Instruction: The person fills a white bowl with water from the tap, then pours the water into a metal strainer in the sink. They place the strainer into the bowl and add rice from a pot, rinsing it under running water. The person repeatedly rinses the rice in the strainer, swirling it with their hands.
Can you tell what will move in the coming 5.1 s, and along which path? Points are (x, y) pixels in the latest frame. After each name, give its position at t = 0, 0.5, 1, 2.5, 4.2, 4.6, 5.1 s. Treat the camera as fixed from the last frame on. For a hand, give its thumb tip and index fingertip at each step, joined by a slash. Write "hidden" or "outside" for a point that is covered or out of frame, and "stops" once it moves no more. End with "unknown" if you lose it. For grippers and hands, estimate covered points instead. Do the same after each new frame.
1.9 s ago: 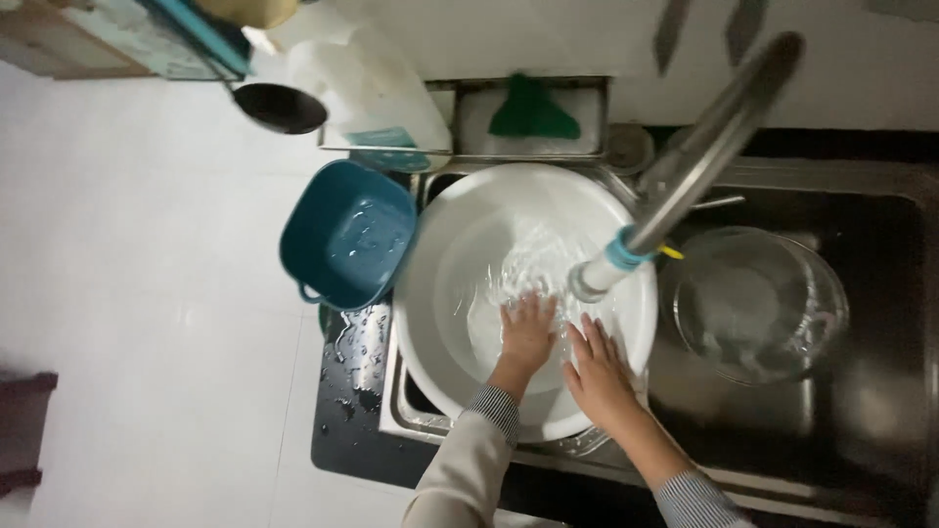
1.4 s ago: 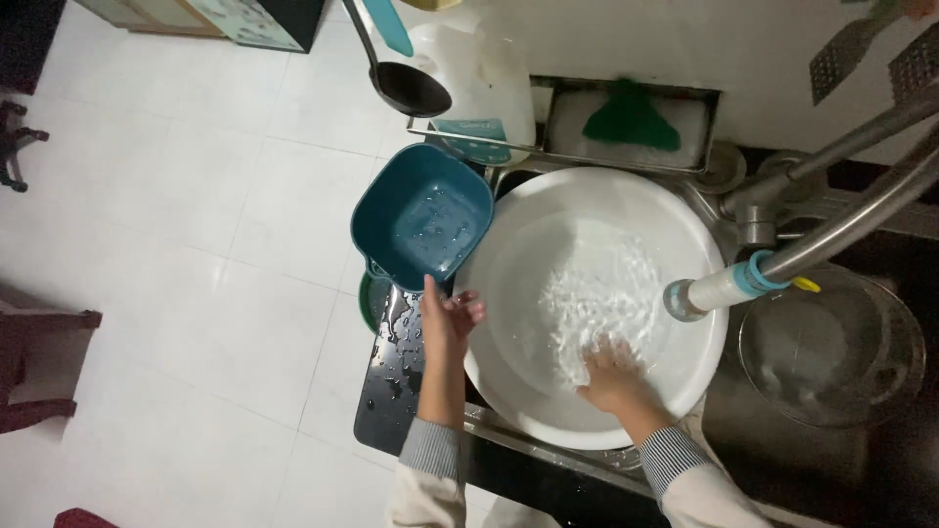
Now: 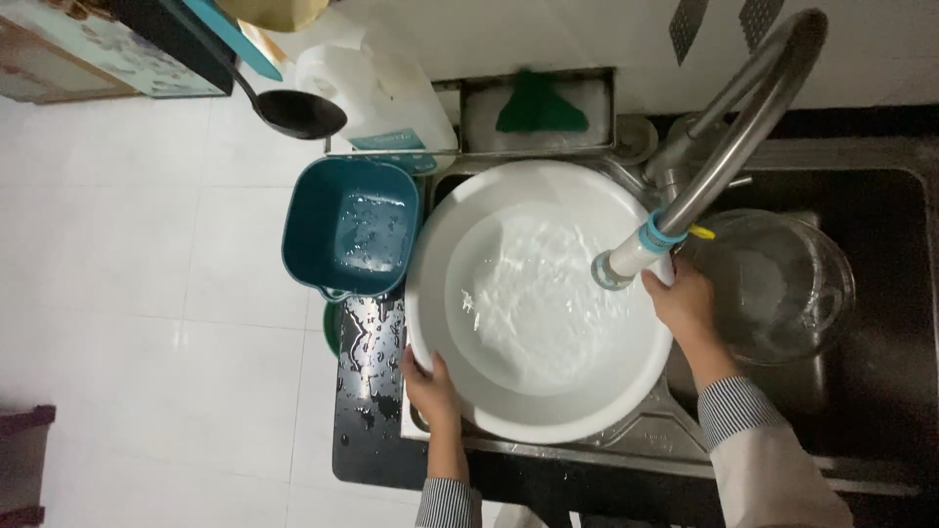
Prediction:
large white plastic bowl: (540, 302) (544, 317) (563, 327) (604, 476) hidden (615, 492) (645, 503)
round wire-frame mesh strainer: (763, 286) (763, 286) (763, 286) (763, 286) (796, 292) (728, 257) (794, 247)
left hand: (437, 355)/(411, 350) (420, 365)/(398, 354) (417, 364)/(399, 351) (435, 516)/(406, 476) unknown
right hand: (645, 267)/(667, 267) (661, 292)/(676, 297) (692, 318)/(707, 317) (767, 460)/(777, 437) (732, 368)/(744, 341) (752, 301)/(742, 314) (815, 301)/(796, 291)

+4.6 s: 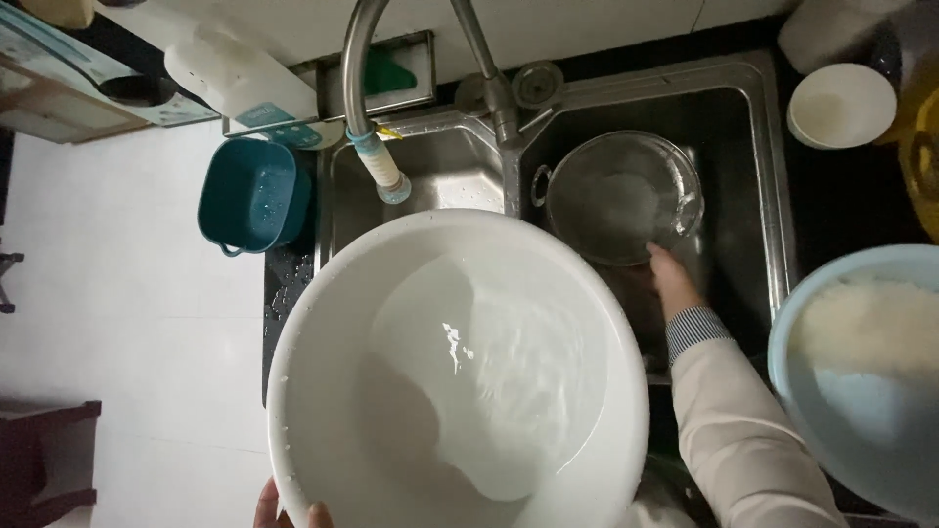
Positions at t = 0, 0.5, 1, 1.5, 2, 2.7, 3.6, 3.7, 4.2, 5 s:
large white plastic bowl: (458, 393) (460, 390) (462, 386) (462, 381) (472, 387) (498, 394) (561, 356) (575, 346) (590, 285) (592, 225)
round wire-frame mesh strainer: (624, 199) (651, 176) (617, 210) (604, 248) (610, 251) (607, 253) (631, 253) (633, 254) (644, 256) (647, 258)
left hand: (319, 511)/(279, 478) (323, 500)/(278, 468) (318, 488)/(274, 456) (322, 487)/(275, 448) (337, 493)/(289, 441) (389, 493)/(311, 436) (464, 396)/(394, 319) (475, 362)/(416, 283) (499, 284)/(471, 211) (561, 272)/(571, 175)
right hand: (649, 239)/(651, 255) (677, 224)/(666, 219) (644, 249)/(649, 270) (656, 288)/(654, 277) (657, 273)/(662, 275) (659, 276)/(660, 264) (678, 280)/(676, 271) (681, 282)/(679, 282) (672, 285)/(676, 280) (678, 283)/(666, 299)

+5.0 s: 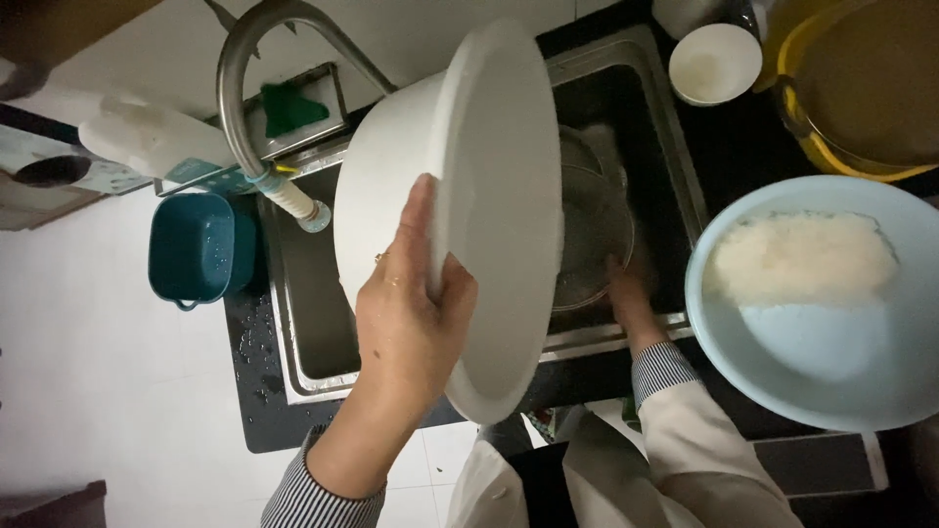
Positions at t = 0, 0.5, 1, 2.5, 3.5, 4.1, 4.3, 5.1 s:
large white plastic bowl: (458, 223) (452, 220) (428, 245) (347, 330) (367, 290) (368, 268) (369, 270) (376, 266)
round wire-frame mesh strainer: (575, 238) (568, 243) (556, 253) (555, 239) (370, 234) (385, 248) (455, 264) (317, 277)
teal square plastic tub: (200, 248) (200, 248) (200, 248) (200, 248) (200, 248) (200, 248) (200, 248) (194, 334)
left hand: (445, 270)/(423, 183) (440, 303)/(442, 227) (414, 342)/(400, 280) (253, 444)/(221, 438) (273, 371)/(255, 361) (270, 347)/(261, 326) (272, 347)/(262, 327) (242, 380)/(246, 366)
right hand: (609, 255)/(606, 272) (610, 318)/(607, 261) (612, 323)/(601, 264) (630, 259)/(630, 256) (500, 249)/(515, 245) (537, 313)/(509, 258) (584, 276)/(583, 264) (441, 266)/(454, 265)

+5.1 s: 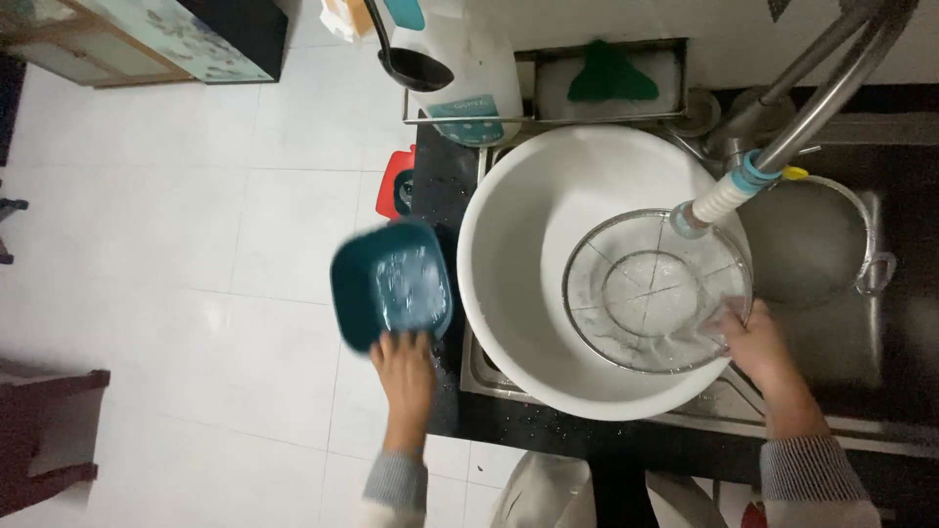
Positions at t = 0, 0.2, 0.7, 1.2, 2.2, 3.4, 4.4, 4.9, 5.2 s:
large white plastic bowl: (603, 273) (603, 273) (601, 277) (596, 273) (599, 269) (598, 257) stops
round wire-frame mesh strainer: (657, 292) (652, 283) (637, 265) stops
two-handled metal sieve: (800, 241) (800, 241) (800, 241) (800, 241) (800, 241) (800, 241) (800, 241) (820, 234) (824, 236)
teal square plastic tub: (392, 287) (396, 331) (406, 336) (383, 354) (418, 358) stops
left hand: (419, 351)/(422, 336) (435, 389)/(440, 375) (461, 311)/(428, 276) (480, 278)/(455, 242) (495, 293)/(443, 237) (419, 290)/(397, 269) unknown
right hand: (725, 306)/(723, 306) (719, 300)/(727, 301) (727, 294)/(762, 278) (724, 281)/(756, 262) (722, 276)/(757, 255) (706, 261)/(761, 240) (792, 338)/(790, 337) (782, 299)/(776, 306) (775, 298)/(777, 301)

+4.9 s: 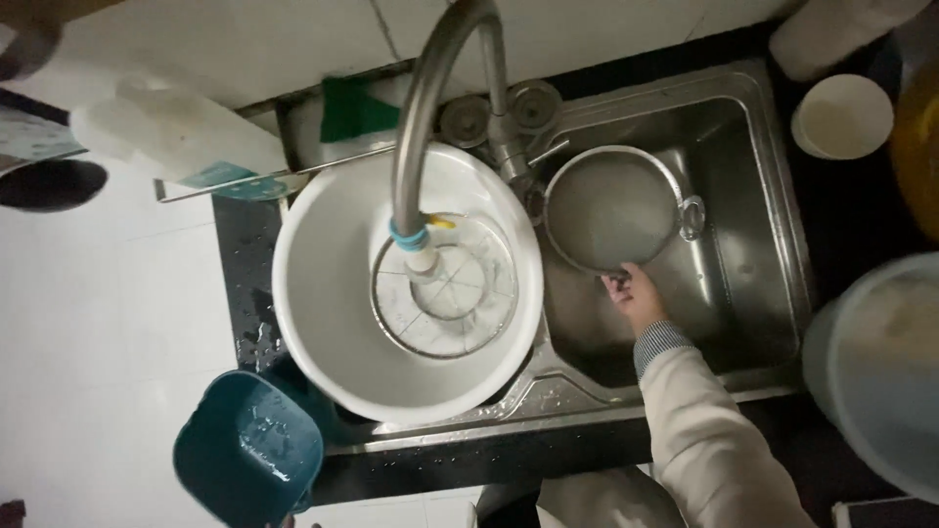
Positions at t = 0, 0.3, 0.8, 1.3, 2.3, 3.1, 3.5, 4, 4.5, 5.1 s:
two-handled metal sieve: (613, 210) (616, 211) (624, 230) (628, 261) (626, 266) (630, 267) (631, 265) (628, 267) stops
clump of white rice: hidden hidden hidden hidden (631, 294) (630, 295) (655, 296) (633, 302) (617, 294) (461, 284)
right hand: (620, 267)/(617, 275) (614, 268)/(616, 271) (627, 287)/(627, 286) (632, 316)/(632, 318) (635, 323)/(639, 331) (635, 324)/(637, 332) (637, 325)/(640, 333) (638, 318)/(639, 327) (633, 316)/(635, 322) (640, 314)/(642, 317)

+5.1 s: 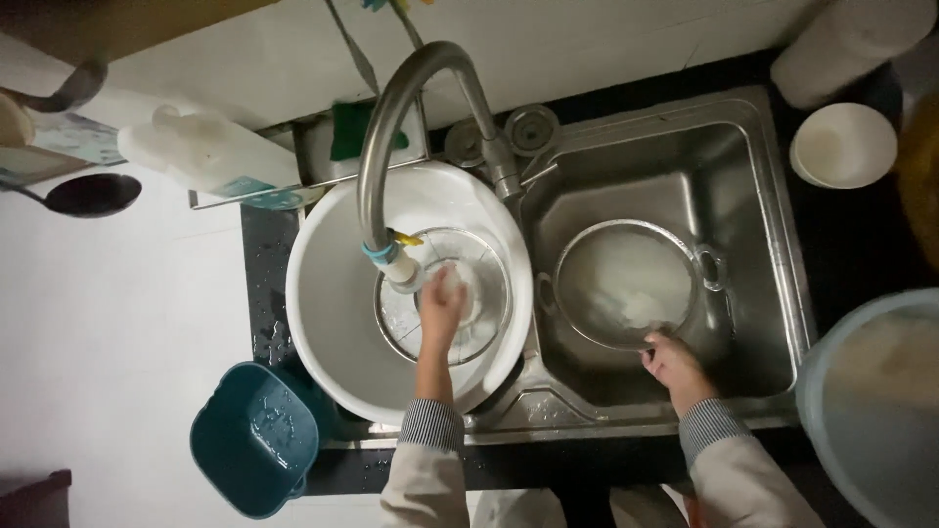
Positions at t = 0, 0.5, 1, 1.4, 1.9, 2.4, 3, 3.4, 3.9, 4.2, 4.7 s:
two-handled metal sieve: (627, 285) (628, 279) (641, 300) (646, 308) (657, 309) (638, 308) stops
left hand: (463, 289)/(447, 270) (456, 295)/(453, 279) (453, 304)/(450, 293) (445, 311)/(443, 296) (431, 299)/(432, 291) (455, 305)/(455, 291) (436, 278)/(437, 272) (455, 248)/(456, 242) (468, 274)/(470, 257) (452, 288)/(446, 297) (321, 460)/(314, 431)
right hand: (645, 333)/(647, 336) (646, 331)/(651, 335) (662, 341)/(677, 342) (684, 335)/(680, 336) (704, 329)/(744, 324) (619, 265)/(663, 233) (536, 202)/(544, 170) (503, 241)/(524, 199) (518, 276)/(526, 233) (519, 274)/(531, 232) (511, 299)/(555, 262)

